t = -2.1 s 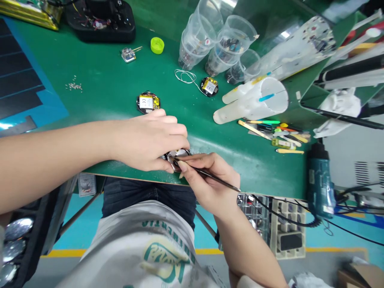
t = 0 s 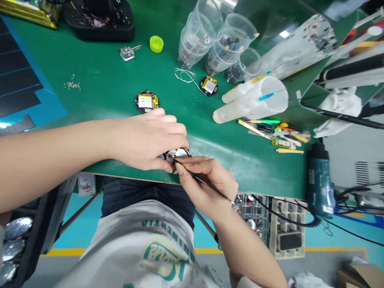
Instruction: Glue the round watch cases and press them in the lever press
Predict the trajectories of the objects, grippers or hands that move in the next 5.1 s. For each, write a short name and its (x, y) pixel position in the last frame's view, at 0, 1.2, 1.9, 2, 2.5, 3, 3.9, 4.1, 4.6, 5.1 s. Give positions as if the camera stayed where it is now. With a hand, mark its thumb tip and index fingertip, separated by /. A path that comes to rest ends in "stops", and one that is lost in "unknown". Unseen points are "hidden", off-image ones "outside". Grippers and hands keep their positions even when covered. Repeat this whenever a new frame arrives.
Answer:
black tweezers: (204, 182) (202, 179) (202, 180) (202, 180) (203, 179) (208, 180) (205, 181) (207, 181) (205, 180) (229, 179)
right hand: (177, 168)/(183, 171) (177, 165)/(182, 170) (176, 168)/(180, 171) (176, 168)/(180, 172) (176, 167)/(182, 168) (181, 167)/(187, 170) (178, 169)/(184, 172) (181, 169)/(188, 174) (177, 168)/(184, 168) (188, 160)/(198, 165)

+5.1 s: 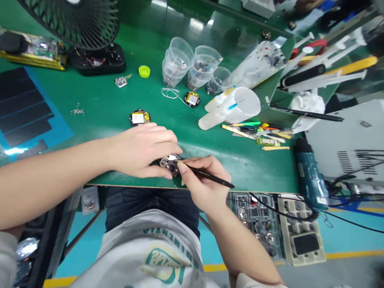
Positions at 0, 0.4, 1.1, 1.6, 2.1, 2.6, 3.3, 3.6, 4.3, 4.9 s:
black tweezers: (206, 175) (250, 181) (235, 153) (262, 151) stops
round watch case: (170, 165) (175, 165) (171, 165) (170, 129) (192, 107) (171, 125) (177, 117) (176, 112) (185, 119) (185, 119)
watch module with yellow battery: (139, 118) (139, 118) (139, 118) (139, 118) (139, 118) (150, 110) (169, 123) (169, 124) (166, 119) (164, 115)
left hand: (171, 171)/(176, 157) (171, 184)/(152, 170) (165, 184)/(176, 152) (173, 141)/(172, 110) (152, 92)/(140, 82) (156, 114)/(153, 109) (173, 125)/(170, 122) (174, 129)/(172, 123) (180, 120)/(161, 117) (181, 112)/(157, 108)
right hand: (177, 164)/(186, 168) (207, 162)/(210, 169) (221, 148)/(226, 153) (175, 135)/(169, 128) (189, 105)/(192, 110) (177, 124)/(171, 115) (176, 131)/(172, 107) (181, 123)/(171, 119) (194, 114)/(184, 123) (211, 116)/(202, 124)

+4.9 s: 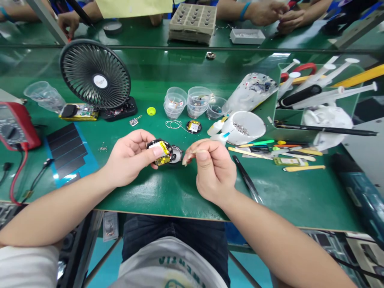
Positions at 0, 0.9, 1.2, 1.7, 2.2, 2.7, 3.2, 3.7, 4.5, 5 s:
watch module with yellow battery: (160, 152) (150, 134) (153, 140) (161, 152) (153, 144) (148, 136) (163, 150) (160, 149) (153, 138) (152, 138)
left hand: (171, 151)/(155, 146) (159, 129)/(145, 130) (166, 142)/(160, 130) (173, 158)/(162, 152) (165, 143)/(152, 138) (159, 133)/(147, 131) (170, 149)/(156, 140) (168, 149)/(157, 140) (160, 137)/(148, 128) (160, 138)/(150, 129)
right hand: (198, 150)/(192, 157) (204, 165)/(199, 170) (183, 145)/(179, 148) (171, 149)/(173, 156) (183, 147)/(183, 156) (173, 179)/(174, 186) (176, 144)/(171, 146) (179, 147)/(181, 159) (166, 177)/(177, 184) (187, 29)/(186, 37)

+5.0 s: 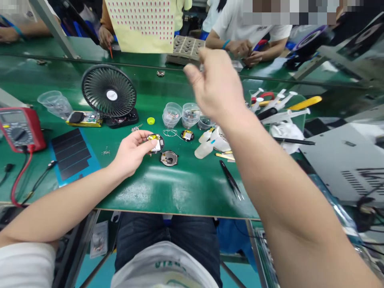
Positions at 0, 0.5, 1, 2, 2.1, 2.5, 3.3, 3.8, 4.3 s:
round watch case: (169, 158) (168, 159) (166, 161) (163, 160) (165, 158) (169, 159) (175, 146) (176, 151) (179, 151)
watch module with yellow battery: (155, 143) (159, 149) (161, 154) (159, 151) (158, 150) (154, 139) (154, 140) (156, 144) (158, 147)
left hand: (162, 143)/(152, 136) (165, 147)/(159, 140) (166, 152)/(160, 145) (164, 148)/(156, 142) (162, 145)/(155, 139) (159, 140)/(151, 130) (163, 140)/(146, 130) (164, 144)/(152, 132) (168, 147)/(158, 137)
right hand: (186, 69)/(184, 72) (169, 159)/(171, 145) (170, 151)/(161, 153) (165, 159)/(161, 149) (172, 155)/(167, 148) (162, 169)/(171, 152) (175, 147)/(179, 137) (178, 144)/(177, 142) (175, 142)/(175, 138)

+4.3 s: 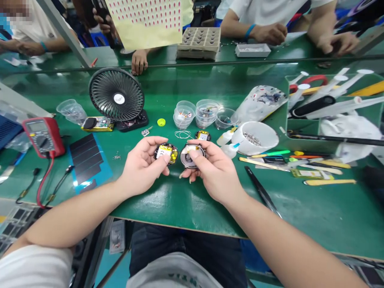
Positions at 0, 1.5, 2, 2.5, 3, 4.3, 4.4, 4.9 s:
round watch case: (192, 156) (179, 164) stops
watch module with yellow battery: (166, 154) (175, 167) (176, 172) stops
left hand: (177, 154)/(167, 142) (171, 171)/(177, 171) (170, 177)/(170, 186) (170, 173)/(176, 176) stops
right hand: (186, 148)/(186, 142) (184, 168)/(172, 163) (185, 173)/(174, 166) stops

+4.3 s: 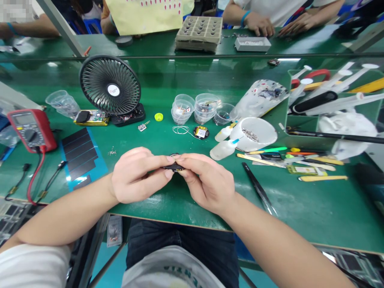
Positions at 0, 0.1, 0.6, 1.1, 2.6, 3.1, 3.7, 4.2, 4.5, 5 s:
round watch case: (176, 160) (176, 160) (176, 160) (176, 164) (195, 153) (185, 147) (172, 158) (171, 160) (172, 160) (170, 163)
watch module with yellow battery: (175, 167) (175, 167) (174, 167) (170, 154) (160, 143) (164, 146) (166, 149) stops
left hand: (167, 171)/(174, 173) (168, 171)/(174, 173) (167, 170)/(177, 173) (171, 159)/(170, 138) (172, 144)/(163, 133) (170, 144)/(168, 135) (175, 156)/(176, 140) (173, 153)/(179, 143) stops
right hand: (181, 169)/(173, 164) (181, 169)/(173, 164) (181, 169)/(173, 164) (185, 157)/(176, 150) (180, 151)/(186, 139) (176, 163)/(183, 130) (173, 166)/(172, 143) (174, 166)/(169, 145) (174, 167)/(169, 144) (174, 169)/(167, 149)

